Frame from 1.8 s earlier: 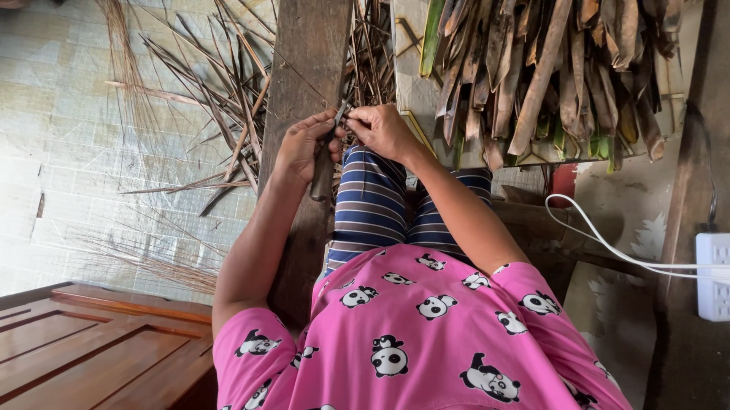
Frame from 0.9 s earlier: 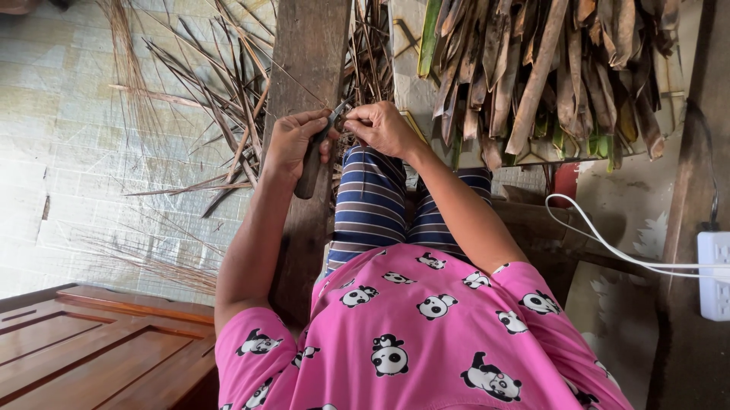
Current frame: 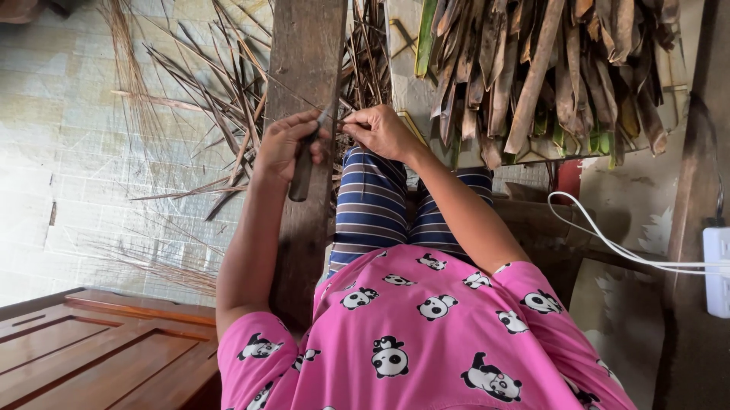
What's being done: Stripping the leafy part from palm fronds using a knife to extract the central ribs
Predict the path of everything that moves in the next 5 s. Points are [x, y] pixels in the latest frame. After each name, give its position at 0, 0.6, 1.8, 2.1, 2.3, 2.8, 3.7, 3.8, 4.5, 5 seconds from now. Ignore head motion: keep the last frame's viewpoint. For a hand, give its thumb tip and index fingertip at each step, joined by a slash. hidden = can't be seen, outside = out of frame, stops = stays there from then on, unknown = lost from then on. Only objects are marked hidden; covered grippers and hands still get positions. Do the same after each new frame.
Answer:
small knife with dark handle: [308, 148] [294, 140] [263, 138] [269, 136] [221, 133] [308, 148] [221, 126] [248, 136] [301, 143] [234, 127]
thin palm leaf rib: [279, 85] [278, 85] [271, 93] [272, 99] [273, 120] [275, 91] [277, 98] [279, 85] [281, 77] [277, 100]
left hand: [314, 122]/[315, 113] [299, 117]/[299, 109] [265, 111]/[268, 98] [271, 112]/[273, 101] [213, 99]/[217, 98] [315, 123]/[317, 115] [206, 99]/[211, 86] [241, 106]/[245, 92] [309, 116]/[312, 105] [213, 93]/[217, 79]

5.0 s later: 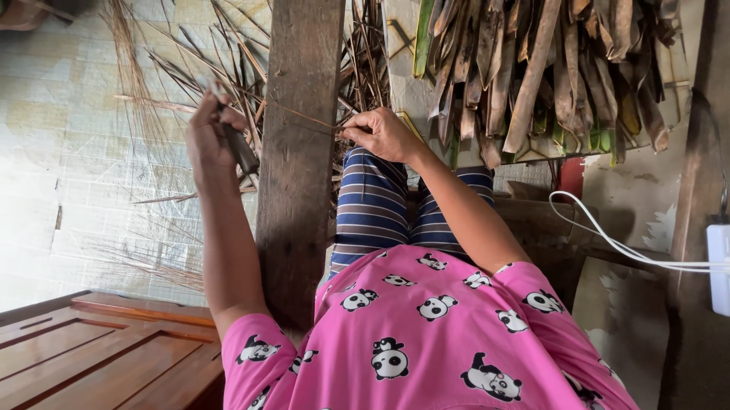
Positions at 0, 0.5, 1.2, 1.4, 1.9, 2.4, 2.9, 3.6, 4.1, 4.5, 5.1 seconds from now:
small knife with dark handle: [230, 130] [293, 145] [279, 143] [290, 143] [213, 125] [313, 154] [305, 147] [306, 146] [318, 151] [325, 152] [320, 149]
thin palm leaf rib: [271, 102] [270, 90] [264, 95] [263, 97] [262, 106] [274, 69] [273, 76] [271, 77] [240, 64] [221, 66] [233, 68]
left hand: [208, 97]/[212, 82] [299, 120]/[299, 110] [280, 118]/[281, 108] [293, 120]/[293, 114] [193, 99]/[195, 88] [320, 124]/[324, 110] [310, 119]/[314, 110] [310, 119]/[314, 109] [323, 124]/[328, 119] [333, 124]/[335, 119] [329, 120]/[330, 116]
right hand: [345, 134]/[339, 138] [346, 130]/[336, 128] [344, 129]/[335, 127] [345, 130]/[335, 128] [343, 132]/[336, 128] [344, 120]/[340, 131] [347, 122]/[341, 130] [350, 120]/[345, 129] [346, 130]/[353, 143] [354, 129]/[349, 128] [356, 126]/[349, 126]

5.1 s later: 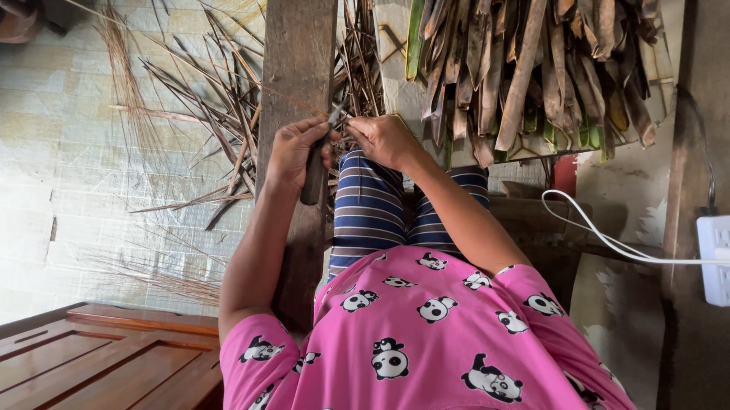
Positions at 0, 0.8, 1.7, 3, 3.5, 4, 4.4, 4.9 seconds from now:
small knife with dark handle: [316, 154] [248, 129] [291, 142] [267, 136] [279, 143] [319, 148] [244, 126] [318, 159]
thin palm leaf rib: [228, 75] [275, 61] [260, 80] [249, 87] [268, 56] [268, 62] [259, 85] [267, 60]
left hand: [325, 124]/[325, 121] [234, 95]/[249, 99] [293, 109]/[297, 103] [263, 106]/[265, 100] [274, 109]/[282, 102] [320, 117]/[326, 104] [227, 91]/[227, 71] [328, 130]/[335, 118]
right hand: [351, 130]/[345, 130] [353, 119]/[356, 141] [349, 129]/[354, 147] [350, 129]/[343, 133] [348, 119]/[355, 145] [356, 122]/[360, 142] [359, 138]/[359, 153] [357, 123]/[352, 138]

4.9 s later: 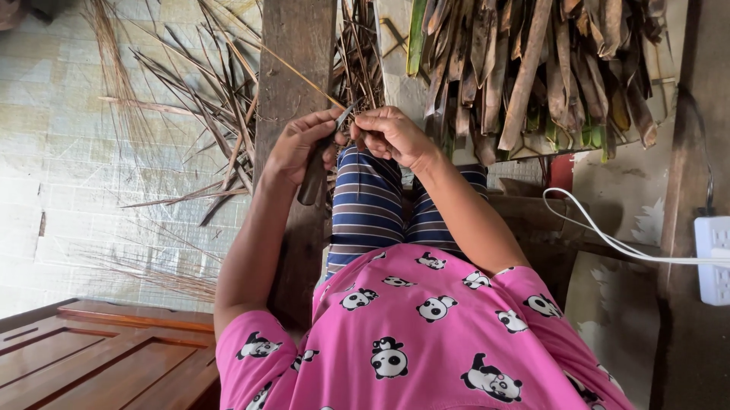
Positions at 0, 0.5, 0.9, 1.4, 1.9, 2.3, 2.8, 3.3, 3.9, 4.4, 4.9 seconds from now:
small knife with dark handle: [319, 154] [297, 142] [228, 127] [283, 138] [227, 126] [227, 120] [253, 121] [254, 120] [99, 162] [152, 158] [212, 157]
thin palm leaf rib: [269, 52] [270, 65] [261, 92] [272, 75] [268, 84] [353, 30] [346, 37] [287, 91] [390, 48] [664, 27] [653, 30]
left hand: [329, 124]/[336, 113] [301, 105]/[306, 101] [207, 86]/[214, 80] [283, 103]/[288, 90] [191, 93]/[195, 86] [209, 107]/[210, 106] [261, 89]/[266, 78] [253, 70]/[255, 71] [65, 142]/[72, 137] [116, 136]/[131, 139] [241, 126]/[237, 113]
right hand: [359, 118]/[354, 134] [358, 130]/[357, 148] [363, 144]/[367, 164] [366, 141]/[367, 159] [388, 150]/[388, 168] [423, 126]/[413, 145] [390, 131]/[379, 142] [379, 151]/[374, 163] [573, 74]/[559, 98] [658, 74]/[635, 88] [607, 83]/[600, 58]

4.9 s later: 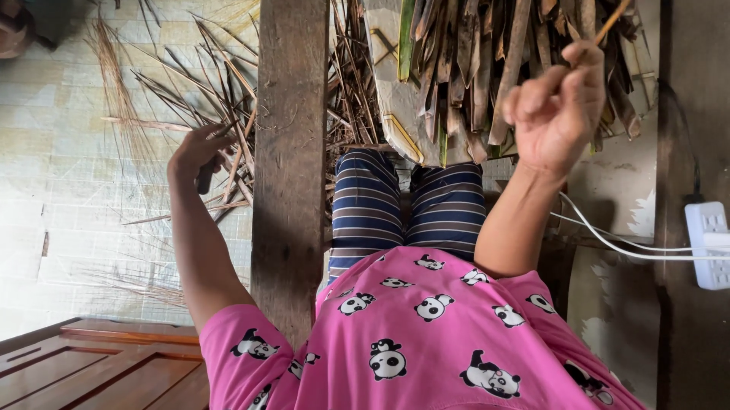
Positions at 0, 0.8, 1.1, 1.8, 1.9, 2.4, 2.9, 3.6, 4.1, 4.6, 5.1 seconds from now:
small knife with dark handle: [206, 171] [298, 148] [293, 142] [275, 141] [270, 139] [267, 137] [237, 143] [234, 146] [291, 132] [262, 126] [219, 144]
thin palm leaf rib: [614, 18] [422, 22] [502, 56] [484, 61] [477, 61] [472, 57] [485, 59] [483, 61] [479, 81] [476, 92] [483, 95]
left hand: [233, 139]/[228, 127] [295, 123]/[313, 103] [277, 117]/[296, 103] [265, 116]/[270, 104] [260, 116]/[265, 104] [256, 117]/[259, 105] [224, 109]/[235, 103] [241, 128]/[230, 121] [282, 106]/[287, 87] [251, 101]/[253, 88] [203, 119]/[195, 107]
right hand: [575, 72]/[567, 49] [337, 89]/[333, 83] [296, 109]/[295, 99] [319, 134]/[310, 134] [322, 132]/[318, 138] [337, 66]/[350, 74] [355, 75]/[356, 84] [352, 76]/[357, 89] [337, 82]/[334, 82] [327, 96]/[327, 100] [345, 86]/[344, 95]

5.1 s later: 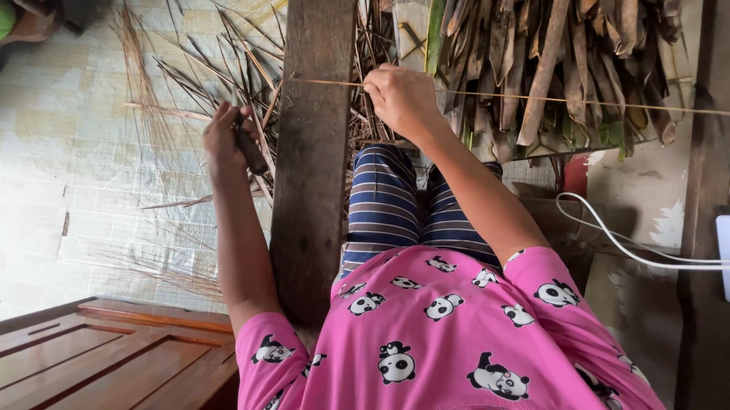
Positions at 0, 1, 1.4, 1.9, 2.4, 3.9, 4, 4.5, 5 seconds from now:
small knife with dark handle: [243, 134] [289, 126] [282, 134] [291, 128] [307, 133] [308, 134] [302, 131] [307, 139] [273, 126]
thin palm leaf rib: [513, 97] [510, 102] [504, 103] [503, 106] [503, 108] [514, 117] [513, 120] [509, 122] [519, 131]
left hand: [229, 109]/[221, 96] [281, 93]/[285, 76] [274, 100]/[283, 91] [283, 99]/[288, 84] [304, 104]/[312, 90] [304, 101]/[311, 92] [299, 101]/[308, 92] [305, 99]/[320, 90] [264, 93]/[265, 75]
right hand: [372, 82]/[370, 90] [364, 93]/[359, 97] [368, 85]/[365, 90] [364, 97]/[358, 98] [369, 93]/[364, 99] [376, 102]/[368, 103] [372, 105]/[367, 106] [384, 93]/[378, 95] [388, 102]/[382, 105]

